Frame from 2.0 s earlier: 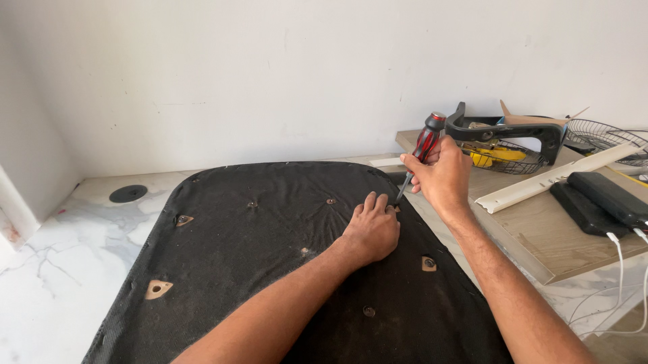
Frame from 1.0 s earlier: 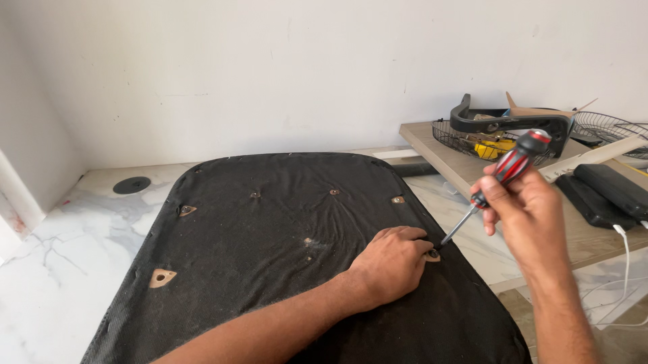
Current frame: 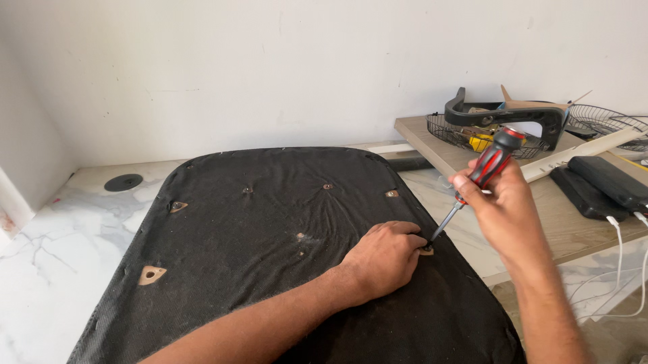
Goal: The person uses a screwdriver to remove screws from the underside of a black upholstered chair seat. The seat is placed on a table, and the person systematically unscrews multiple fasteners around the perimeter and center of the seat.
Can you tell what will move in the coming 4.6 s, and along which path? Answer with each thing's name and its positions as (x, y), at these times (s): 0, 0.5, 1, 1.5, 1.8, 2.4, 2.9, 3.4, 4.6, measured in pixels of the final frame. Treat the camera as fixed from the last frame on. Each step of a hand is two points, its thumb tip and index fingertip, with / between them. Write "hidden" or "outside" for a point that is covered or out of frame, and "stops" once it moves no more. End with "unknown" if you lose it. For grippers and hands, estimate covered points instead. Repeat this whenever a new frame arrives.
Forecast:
red and black screwdriver: (478, 179) (476, 180) (471, 181) (465, 181) (471, 180) (451, 177) (468, 183) (465, 178) (410, 208)
left hand: (416, 253)/(422, 245) (416, 252)/(422, 245) (414, 254)/(418, 249) (413, 253)/(419, 248) (413, 255)/(416, 246) (412, 255)/(417, 249) (414, 255)/(419, 248) (412, 253)/(408, 236) (369, 293)/(367, 284)
right hand: (460, 178)/(471, 166) (459, 182)/(464, 161) (457, 187)/(452, 169) (446, 187)/(443, 175) (457, 187)/(449, 171) (445, 189)/(447, 174) (442, 191)/(453, 179) (446, 186)/(454, 183) (396, 225)/(382, 196)

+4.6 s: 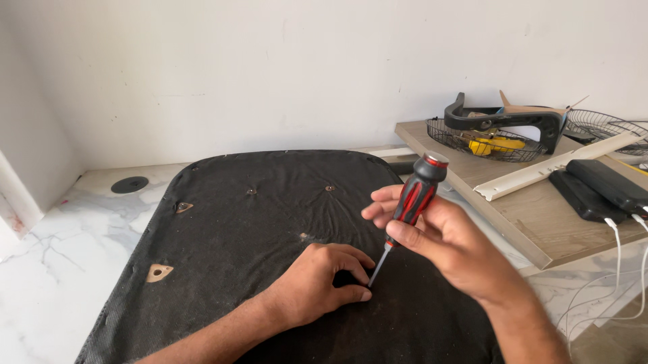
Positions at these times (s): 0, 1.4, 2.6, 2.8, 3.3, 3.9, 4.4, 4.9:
red and black screwdriver: (407, 212) (407, 204) (410, 206) (408, 204) (402, 202) (403, 200) (403, 200) (306, 222)
left hand: (368, 297)/(366, 288) (368, 300)/(372, 273) (365, 297)/(370, 273) (366, 297)/(372, 274) (366, 298)/(371, 274) (366, 297)/(372, 274) (298, 235)/(302, 220) (254, 265)/(268, 235)
right hand: (393, 229)/(380, 201) (397, 219)/(385, 197) (396, 220)/(384, 204) (392, 219)/(383, 199) (395, 219)/(379, 201) (391, 217)/(384, 200) (392, 205)/(385, 208) (300, 240)/(290, 234)

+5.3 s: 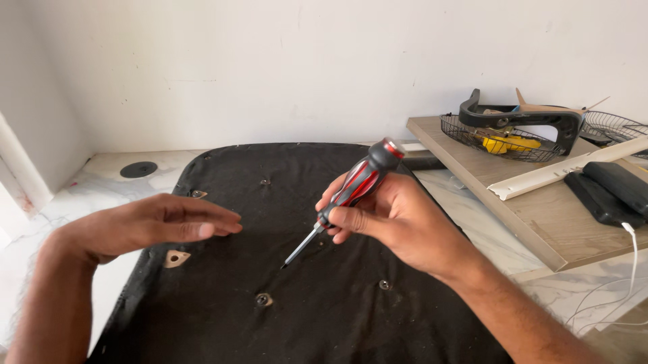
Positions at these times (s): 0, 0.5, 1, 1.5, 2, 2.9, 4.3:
red and black screwdriver: (346, 197) (333, 184) (317, 198) (317, 200) (324, 204) stops
left hand: (214, 227)/(229, 221) (252, 214)/(250, 212) (272, 304)/(299, 257) stops
right hand: (335, 215)/(326, 208) (322, 187)/(319, 194) (304, 212)/(303, 209) (301, 217)/(301, 208) (317, 217)/(308, 191) (312, 218)/(310, 199) (321, 217)/(309, 189)

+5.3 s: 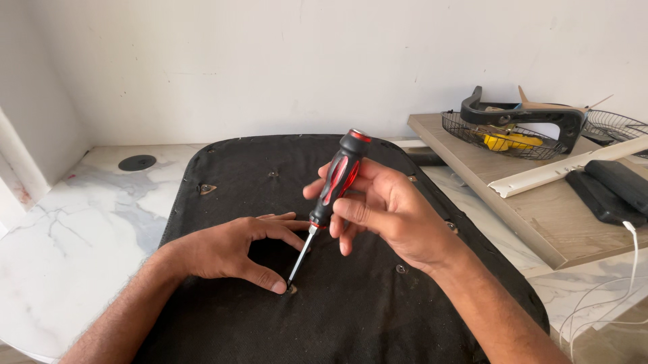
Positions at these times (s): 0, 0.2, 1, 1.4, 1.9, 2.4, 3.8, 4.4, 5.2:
red and black screwdriver: (330, 195) (337, 199) (334, 199) (340, 202) (336, 198) (342, 202) (338, 199) stops
left hand: (282, 295)/(306, 252) (282, 295)/(308, 253) (284, 295)/(308, 253) (284, 296)/(310, 252) (284, 296)/(308, 253) (284, 296)/(309, 252) (283, 294)/(307, 251) (284, 296)/(309, 252) (252, 208)/(255, 196)
right hand: (339, 203)/(325, 180) (335, 205)/(330, 178) (337, 208)/(325, 185) (334, 209)/(324, 197) (339, 212)/(325, 186) (335, 210)/(328, 195) (343, 211)/(330, 185) stops

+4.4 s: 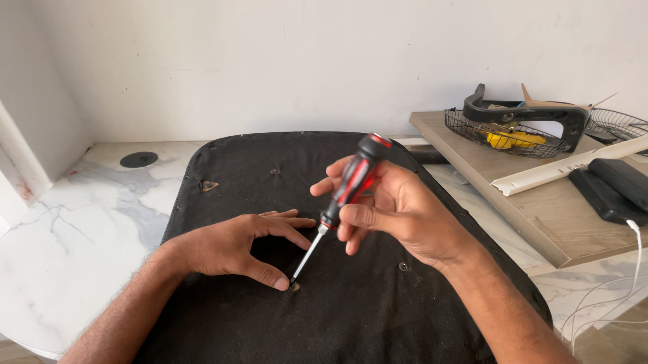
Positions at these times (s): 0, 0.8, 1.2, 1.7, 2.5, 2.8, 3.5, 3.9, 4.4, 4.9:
red and black screwdriver: (343, 198) (340, 195) (347, 196) (343, 192) (351, 199) (351, 192) (425, 171) (431, 170) (427, 175) (433, 182)
left hand: (284, 293)/(309, 249) (253, 205)/(255, 192) (279, 289)/(305, 252) (281, 276)/(298, 249) (271, 219)/(273, 215) (269, 225)/(271, 220) (337, 276)/(339, 259) (399, 296)/(395, 269) (392, 277)/(391, 269) (391, 277)/(390, 269)
right hand: (347, 207)/(335, 182) (343, 205)/(333, 182) (341, 202)/(338, 186) (348, 205)/(337, 178) (341, 211)/(335, 194) (347, 194)/(343, 188) (412, 155)/(420, 158) (418, 156)/(421, 163) (410, 160)/(418, 167) (414, 137)/(422, 173)

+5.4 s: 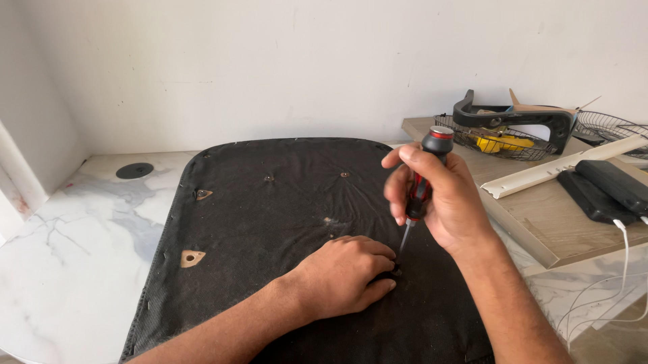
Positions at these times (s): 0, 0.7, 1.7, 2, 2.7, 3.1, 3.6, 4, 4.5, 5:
right hand: (408, 152)/(396, 171) (397, 165)/(406, 155) (393, 175)/(406, 144) (406, 183)/(402, 157) (408, 178)/(406, 156) (410, 173)/(405, 153) (420, 176)/(409, 155) (410, 176)/(409, 157) (418, 178)/(410, 155) (417, 170)/(406, 153)

